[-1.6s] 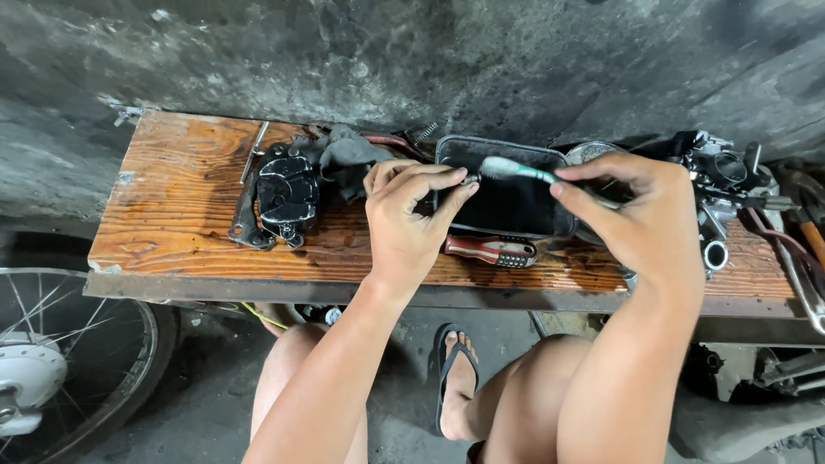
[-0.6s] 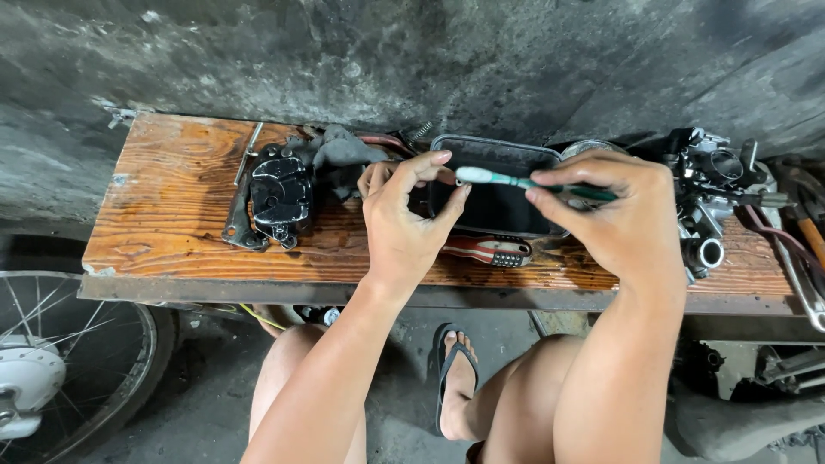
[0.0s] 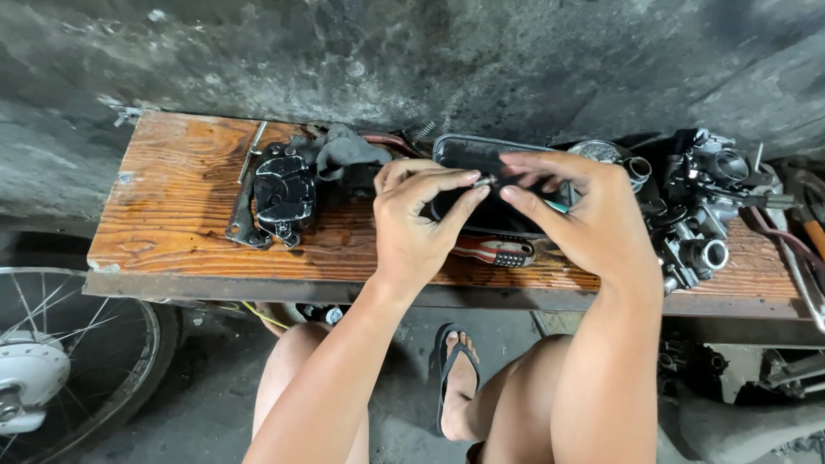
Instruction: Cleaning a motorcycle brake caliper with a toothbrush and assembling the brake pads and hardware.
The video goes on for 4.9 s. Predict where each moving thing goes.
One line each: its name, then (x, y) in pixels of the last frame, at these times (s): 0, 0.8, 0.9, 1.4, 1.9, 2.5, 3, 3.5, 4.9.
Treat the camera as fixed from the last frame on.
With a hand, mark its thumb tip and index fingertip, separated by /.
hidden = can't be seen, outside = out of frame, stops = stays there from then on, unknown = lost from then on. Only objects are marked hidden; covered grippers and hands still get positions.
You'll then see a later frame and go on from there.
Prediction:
small metal bolt: (486, 182) (500, 191) (501, 188) (502, 196) (492, 180) hidden hidden (395, 155) hidden
gray rag: (348, 152) (355, 126) (356, 122) (362, 102) (330, 81) (438, 150) (400, 146) (378, 149) (390, 139)
left hand: (479, 189)/(474, 178) (389, 173)/(391, 134) (347, 171)/(362, 128) (331, 89)/(327, 86) (297, 56)/(299, 36) (434, 168)/(430, 127) (397, 140)/(392, 162) (377, 123)/(385, 133) (396, 147)/(388, 152)
right hand: (505, 195)/(503, 165) (492, 210)/(496, 188) (491, 206)/(503, 192) (501, 205)/(496, 196) (491, 186)/(494, 174) (443, 152)/(454, 142) (420, 158)/(417, 154) (407, 159)/(409, 150) (405, 154)/(408, 149)

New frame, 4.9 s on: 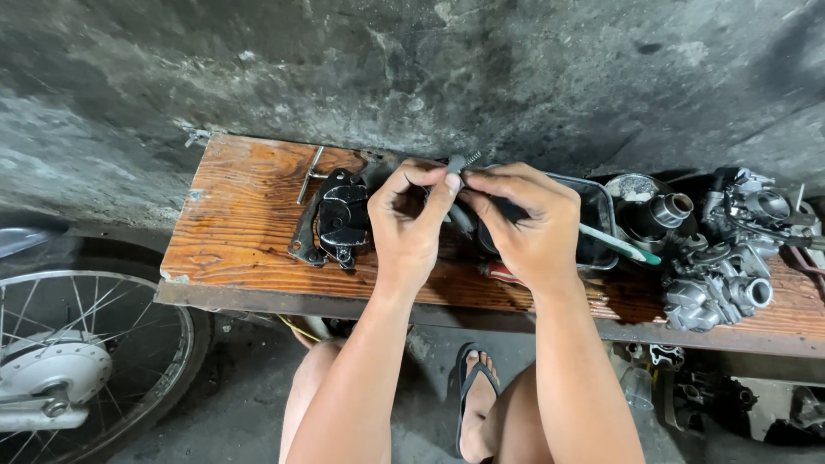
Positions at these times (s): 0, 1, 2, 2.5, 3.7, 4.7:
gray rag: (456, 174) (482, 155) (488, 180) (482, 179) (481, 195) (485, 168)
left hand: (456, 179)/(448, 183) (462, 167)/(465, 147) (465, 175)/(461, 158) (465, 171)/(462, 157) (460, 174)/(455, 159) (465, 177)/(463, 160)
right hand: (464, 186)/(468, 182) (478, 176)/(488, 167) (475, 183)/(479, 173) (471, 186)/(474, 169) (479, 193)/(478, 180) (479, 170)/(485, 156)

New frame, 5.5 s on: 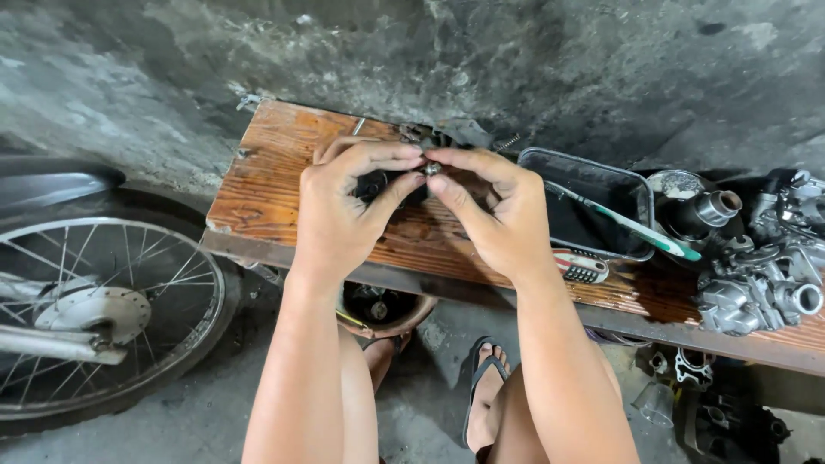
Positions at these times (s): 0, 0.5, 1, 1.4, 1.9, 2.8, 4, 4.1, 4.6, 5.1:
small metal bolt: (432, 168) (460, 168) (464, 169) (462, 177) (469, 174) hidden hidden hidden (474, 181) hidden
gray rag: (494, 140) (475, 140) stops
black brake caliper: (370, 184) (370, 184) (380, 173) (399, 150) (418, 144) (428, 149) stops
left hand: (423, 173)/(419, 158) (420, 226)/(379, 134) (409, 190)/(361, 126) (396, 163)/(368, 132) (440, 156)/(375, 106) (460, 169)/(394, 114) (465, 170)/(405, 115) stops
right hand: (430, 180)/(430, 154) (470, 177)/(469, 159) (472, 181)/(477, 162) (468, 187)/(474, 167) (471, 180)/(478, 167) (479, 171)/(491, 186) (476, 183)/(485, 191) (475, 178)/(479, 192) (463, 199)/(489, 188) (475, 185)/(485, 186)

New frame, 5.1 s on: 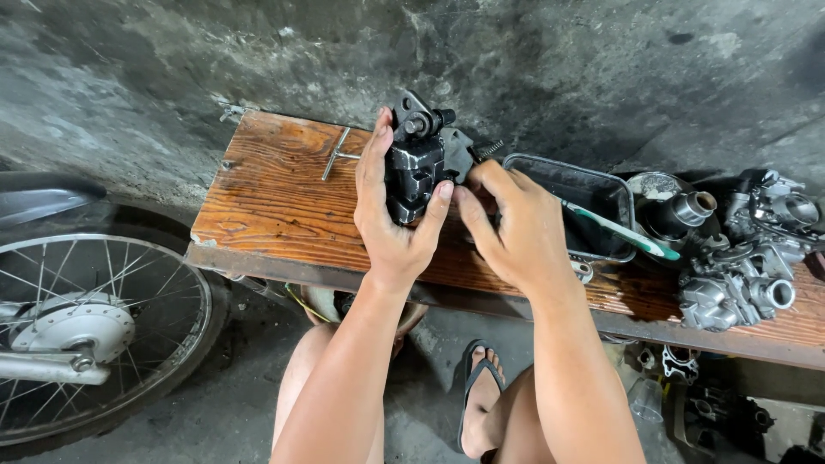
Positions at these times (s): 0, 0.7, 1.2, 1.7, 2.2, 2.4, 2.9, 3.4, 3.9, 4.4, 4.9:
small metal bolt: hidden hidden hidden (464, 188) (461, 188) (460, 187) (454, 186) (447, 184) (452, 189) stops
left hand: (445, 179)/(386, 130) (449, 178)/(390, 128) (451, 179)/(392, 131) (450, 178)/(394, 130) (448, 177)/(391, 129) (445, 176)/(387, 130) (441, 176)/(382, 128) (409, 168)/(358, 124) (419, 172)/(369, 125) stops
right hand: (460, 193)/(470, 194) (460, 195)/(474, 206) (455, 200)/(469, 198) (456, 200)/(473, 198) (452, 201)/(468, 197) (446, 203)/(468, 187) (453, 195)/(467, 199) (453, 186)/(449, 173) (440, 199)/(454, 172) (442, 194)/(460, 182) (441, 198)/(453, 187)

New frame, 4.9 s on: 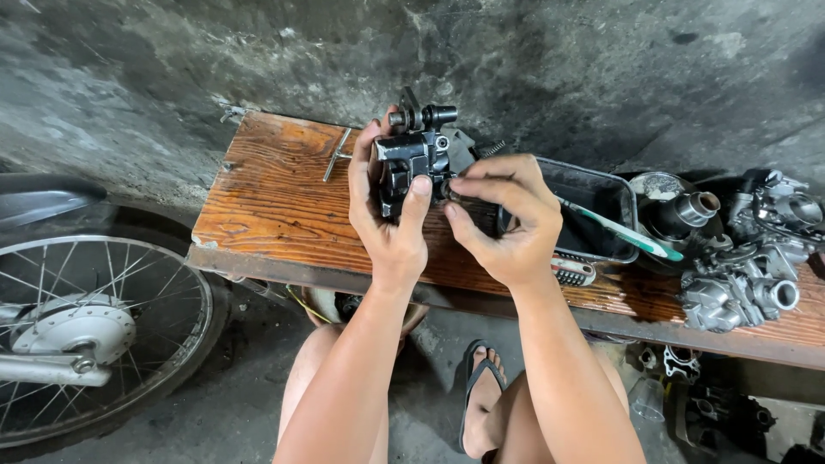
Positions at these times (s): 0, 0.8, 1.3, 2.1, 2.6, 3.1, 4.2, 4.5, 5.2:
small metal bolt: (452, 192) (457, 196) (435, 187) (380, 178) (413, 190) (416, 189) (424, 193) stops
black brake caliper: (414, 159) (417, 161) (396, 155) (341, 149) (379, 153) (383, 150) (392, 154) stops
left hand: (420, 175)/(371, 127) (424, 176)/(379, 127) (398, 168)/(351, 125) (333, 162)/(296, 128) (376, 166)/(338, 118) (389, 162)/(353, 112) (398, 166)/(367, 115) stops
right hand: (443, 200)/(456, 189) (445, 200)/(463, 186) (464, 172)/(469, 160) (427, 169)/(422, 165) (438, 150)/(445, 143) (429, 170)/(422, 156) (444, 166)/(424, 171) (446, 163)/(430, 170) (464, 153)/(442, 145)

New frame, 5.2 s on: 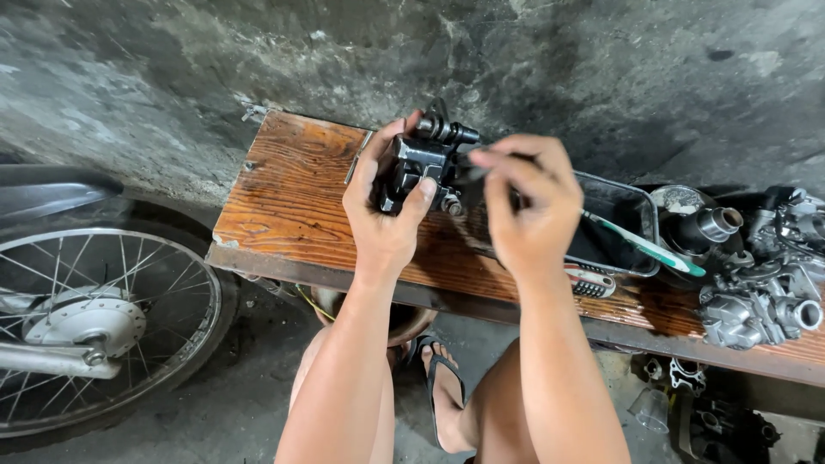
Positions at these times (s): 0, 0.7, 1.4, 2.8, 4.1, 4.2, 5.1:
left hand: (430, 176)/(400, 124) (434, 176)/(399, 125) (425, 178)/(392, 130) (408, 176)/(377, 124) (423, 176)/(386, 123) (422, 174)/(385, 123) (435, 176)/(401, 126)
right hand: (494, 162)/(473, 154) (480, 171)/(460, 176) (476, 170)/(454, 180) (488, 168)/(474, 155) (464, 176)/(451, 172) (473, 171)/(458, 166) (486, 180)/(464, 176)

